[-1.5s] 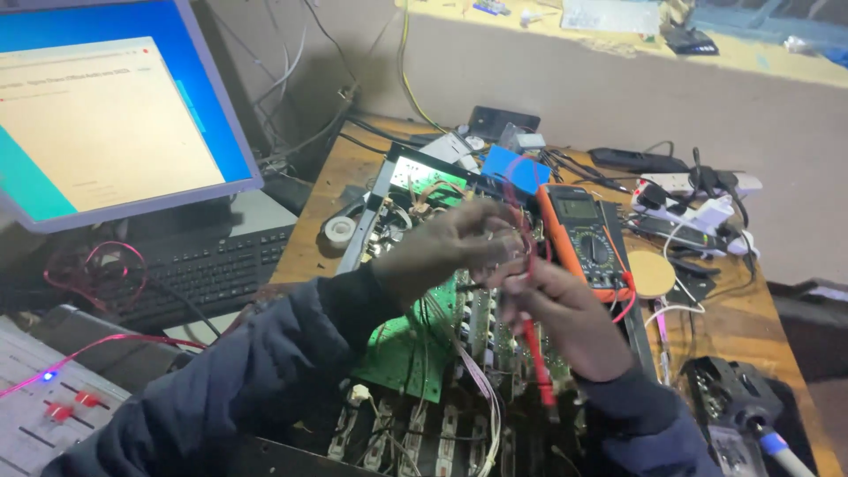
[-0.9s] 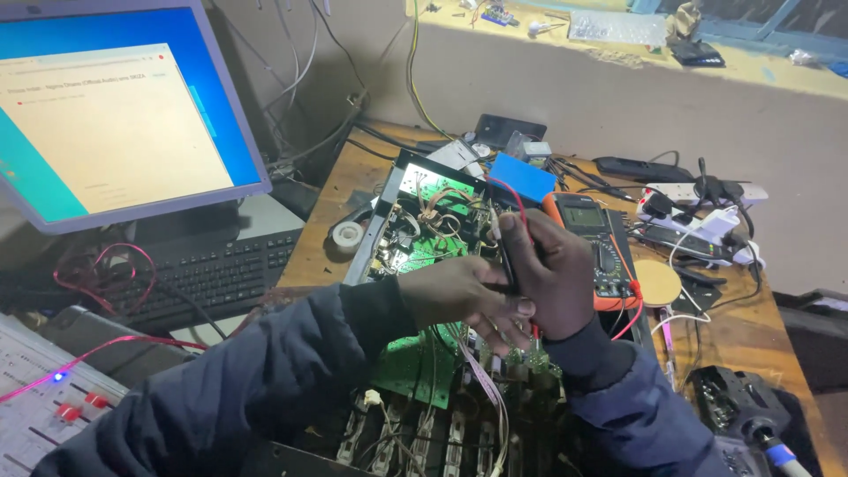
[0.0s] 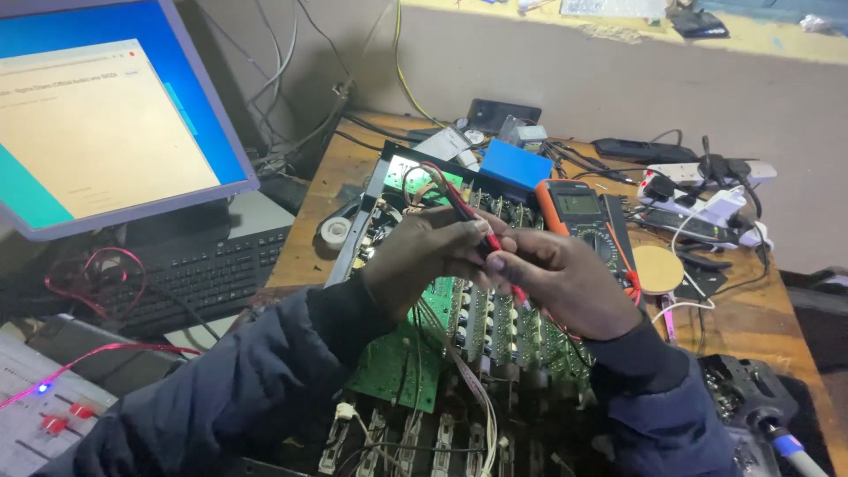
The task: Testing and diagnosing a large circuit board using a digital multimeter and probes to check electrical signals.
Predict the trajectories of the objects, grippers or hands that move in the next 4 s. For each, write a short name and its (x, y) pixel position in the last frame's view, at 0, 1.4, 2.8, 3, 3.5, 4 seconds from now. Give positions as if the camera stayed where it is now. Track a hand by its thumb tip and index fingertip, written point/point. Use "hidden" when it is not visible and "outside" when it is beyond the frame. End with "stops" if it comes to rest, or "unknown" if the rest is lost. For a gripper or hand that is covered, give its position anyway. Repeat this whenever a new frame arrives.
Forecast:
red multimeter probe: (496, 248) (529, 231) (458, 188) (468, 193) (468, 185) (464, 187)
black multimeter probe: (464, 219) (443, 202) (387, 156) (385, 157) (398, 156) (408, 158)
left hand: (489, 227)/(505, 224) (472, 250)/(471, 237) (404, 157)/(402, 155) (404, 154)/(404, 156) (415, 154)/(414, 155) (429, 168)/(437, 157)
right hand: (501, 253)/(492, 238) (509, 238)/(507, 229) (469, 192)/(448, 179) (475, 196)/(460, 184) (473, 194)/(460, 172) (475, 201)/(459, 176)

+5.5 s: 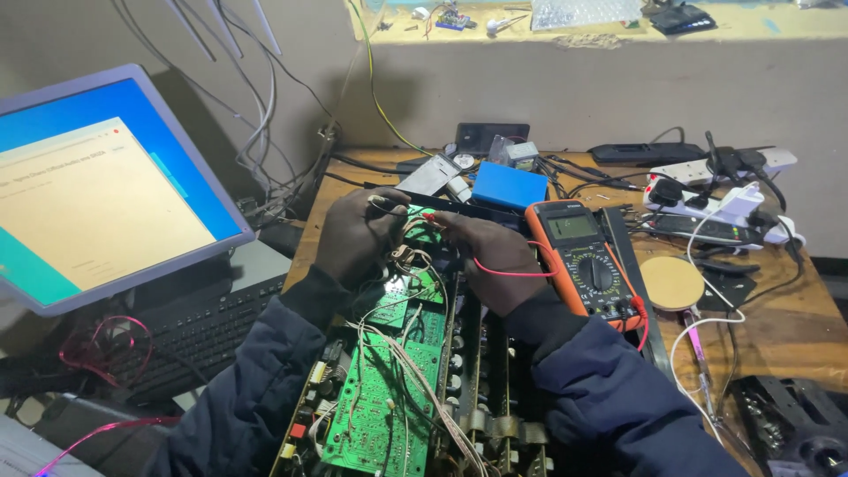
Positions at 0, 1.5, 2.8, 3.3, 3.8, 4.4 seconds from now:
red multimeter probe: (439, 220) (458, 222) stops
right hand: (462, 243)/(431, 209) (479, 226)/(454, 210) stops

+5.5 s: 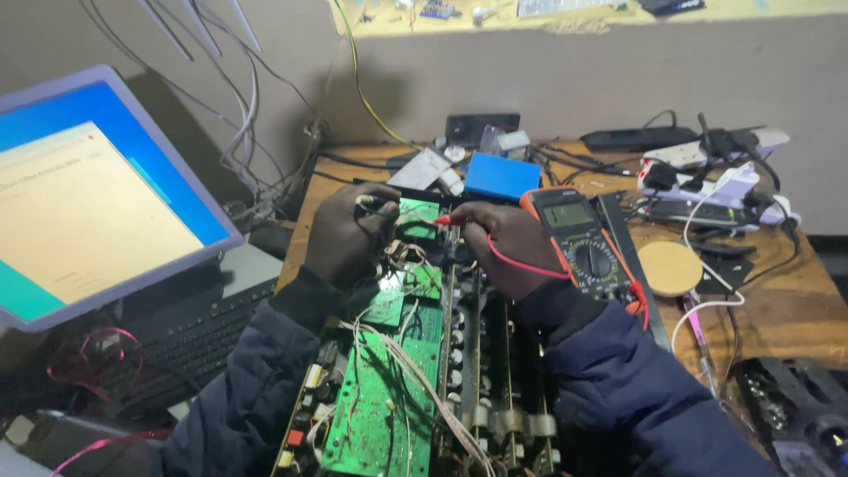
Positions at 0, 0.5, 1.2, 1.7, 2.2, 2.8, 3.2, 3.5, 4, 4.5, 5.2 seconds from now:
red multimeter probe: (450, 221) (445, 222) (446, 226) (455, 230) (466, 218) (456, 242) (456, 235) (458, 216) (460, 235) (450, 242) (454, 240)
black multimeter probe: (376, 204) (376, 206) (376, 207) (378, 200) (416, 225) (411, 217) (403, 212) (376, 200) (416, 228) (413, 224) (420, 230)
left hand: (393, 205)/(400, 193) (392, 208)/(399, 195) (392, 207)/(399, 195) (393, 205)/(398, 194) (424, 239)/(431, 228) (424, 225)/(422, 226) (416, 214)/(417, 212) (393, 203)/(401, 199) (428, 240)/(427, 244) (424, 231)/(423, 234) (427, 252)/(421, 252)
right hand: (473, 227)/(449, 218) (468, 227)/(445, 215) (465, 219)/(445, 221) (475, 221)/(454, 221) (483, 212)/(466, 209) (479, 230)/(463, 232) (474, 222)/(455, 223) (466, 210)/(455, 204) (466, 200)/(448, 209) (451, 245)/(433, 221) (450, 245)/(443, 229)

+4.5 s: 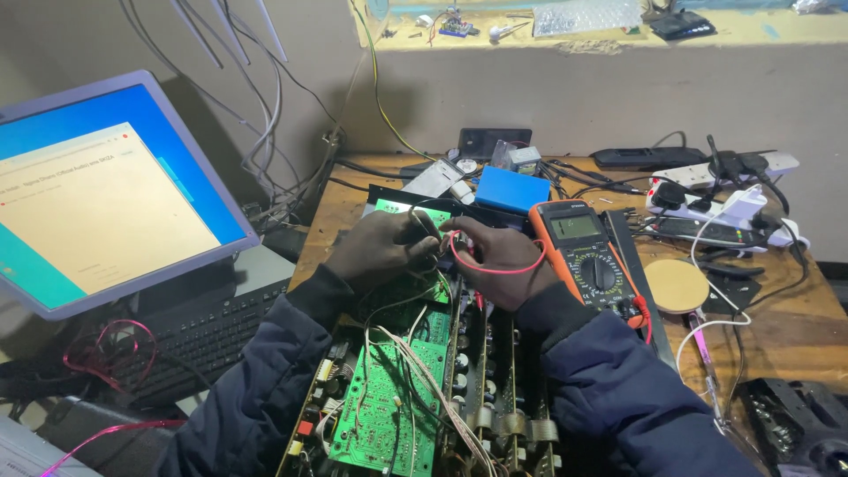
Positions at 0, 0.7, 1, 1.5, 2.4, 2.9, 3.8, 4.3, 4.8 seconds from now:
red multimeter probe: (462, 246) (465, 245) (467, 245) (470, 245) (471, 224) (478, 239) (473, 246) (475, 240) (477, 240)
black multimeter probe: (427, 228) (434, 233) (434, 234) (432, 235) (395, 210) (405, 217) stops
left hand: (438, 235)/(436, 238) (440, 255)/(433, 255) (438, 257)/(431, 261) (438, 262)/(430, 254) (417, 213)/(417, 210) (424, 223)/(422, 219) (428, 230)/(426, 215) (427, 225)/(426, 218) (427, 220)/(426, 218)
right hand: (463, 249)/(446, 226) (462, 250)/(455, 234) (462, 250)/(450, 233) (466, 251)/(449, 235) (469, 211)/(467, 219) (455, 233)/(450, 228) (456, 241)/(449, 234) (456, 236)/(450, 229) (453, 234)/(448, 224)

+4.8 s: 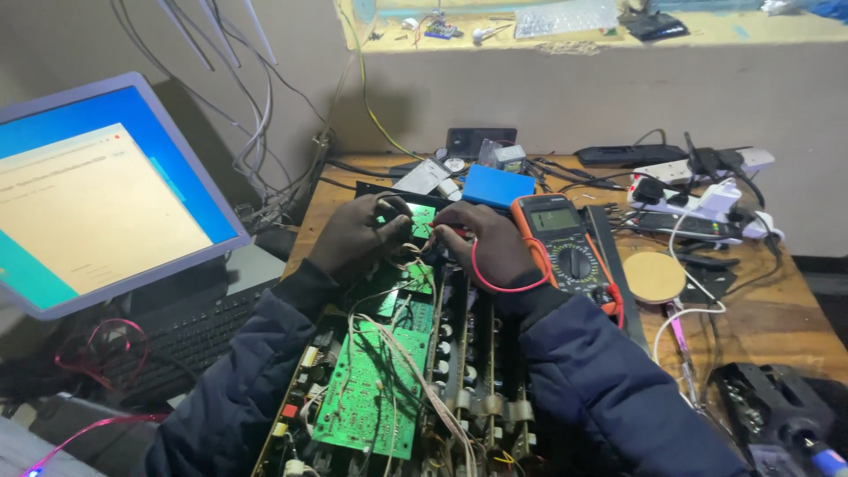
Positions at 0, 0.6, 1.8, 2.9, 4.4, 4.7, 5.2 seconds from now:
red multimeter probe: (457, 232) (454, 237) (450, 221) (450, 221) (451, 220) (445, 219) (444, 224)
left hand: (409, 213)/(409, 211) (404, 214)/(409, 210) (390, 206)/(395, 197) (392, 208)/(396, 199) (394, 209)/(399, 200) (408, 209)/(411, 202) (405, 211)/(413, 203)

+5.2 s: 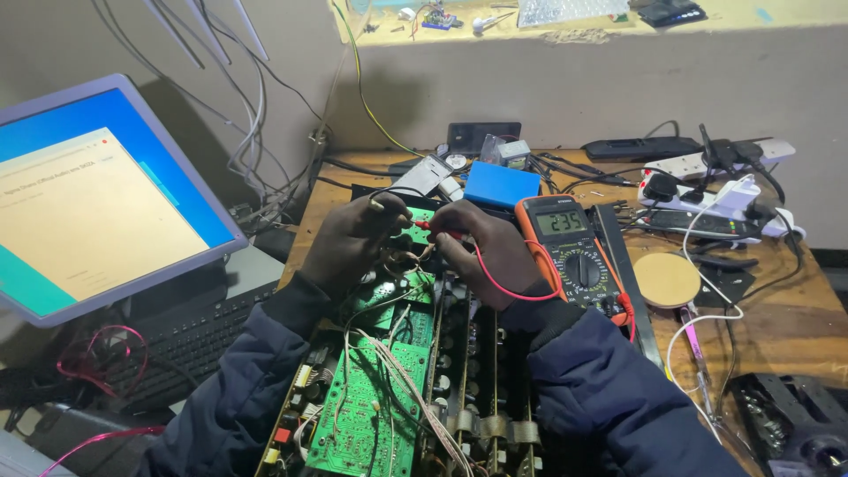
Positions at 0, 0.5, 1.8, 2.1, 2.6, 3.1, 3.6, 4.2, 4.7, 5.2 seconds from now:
red multimeter probe: (444, 231) (445, 233) (448, 238) (451, 234) (447, 234) (439, 239) (440, 237) (444, 238) (440, 242) (437, 253)
black multimeter probe: (386, 212) (379, 206) (366, 200) (367, 200) (366, 200) (366, 199) (366, 198) (369, 198) (372, 205) (354, 281)
left hand: (402, 216)/(411, 208) (402, 211)/(408, 207) (387, 206)/(387, 206) (388, 207)/(388, 208) (389, 207)/(390, 209) (388, 208)/(389, 208) (386, 208)/(388, 207) (386, 207)/(387, 207) (388, 213)/(387, 212) (384, 301)/(382, 290)
right hand: (438, 233)/(427, 218) (438, 236)/(427, 223) (441, 228)/(435, 227) (442, 227)/(438, 225) (438, 228)/(434, 228) (430, 234)/(423, 233) (434, 234)/(424, 231) (437, 232)/(432, 230) (434, 235)/(432, 232) (414, 256)/(414, 252)

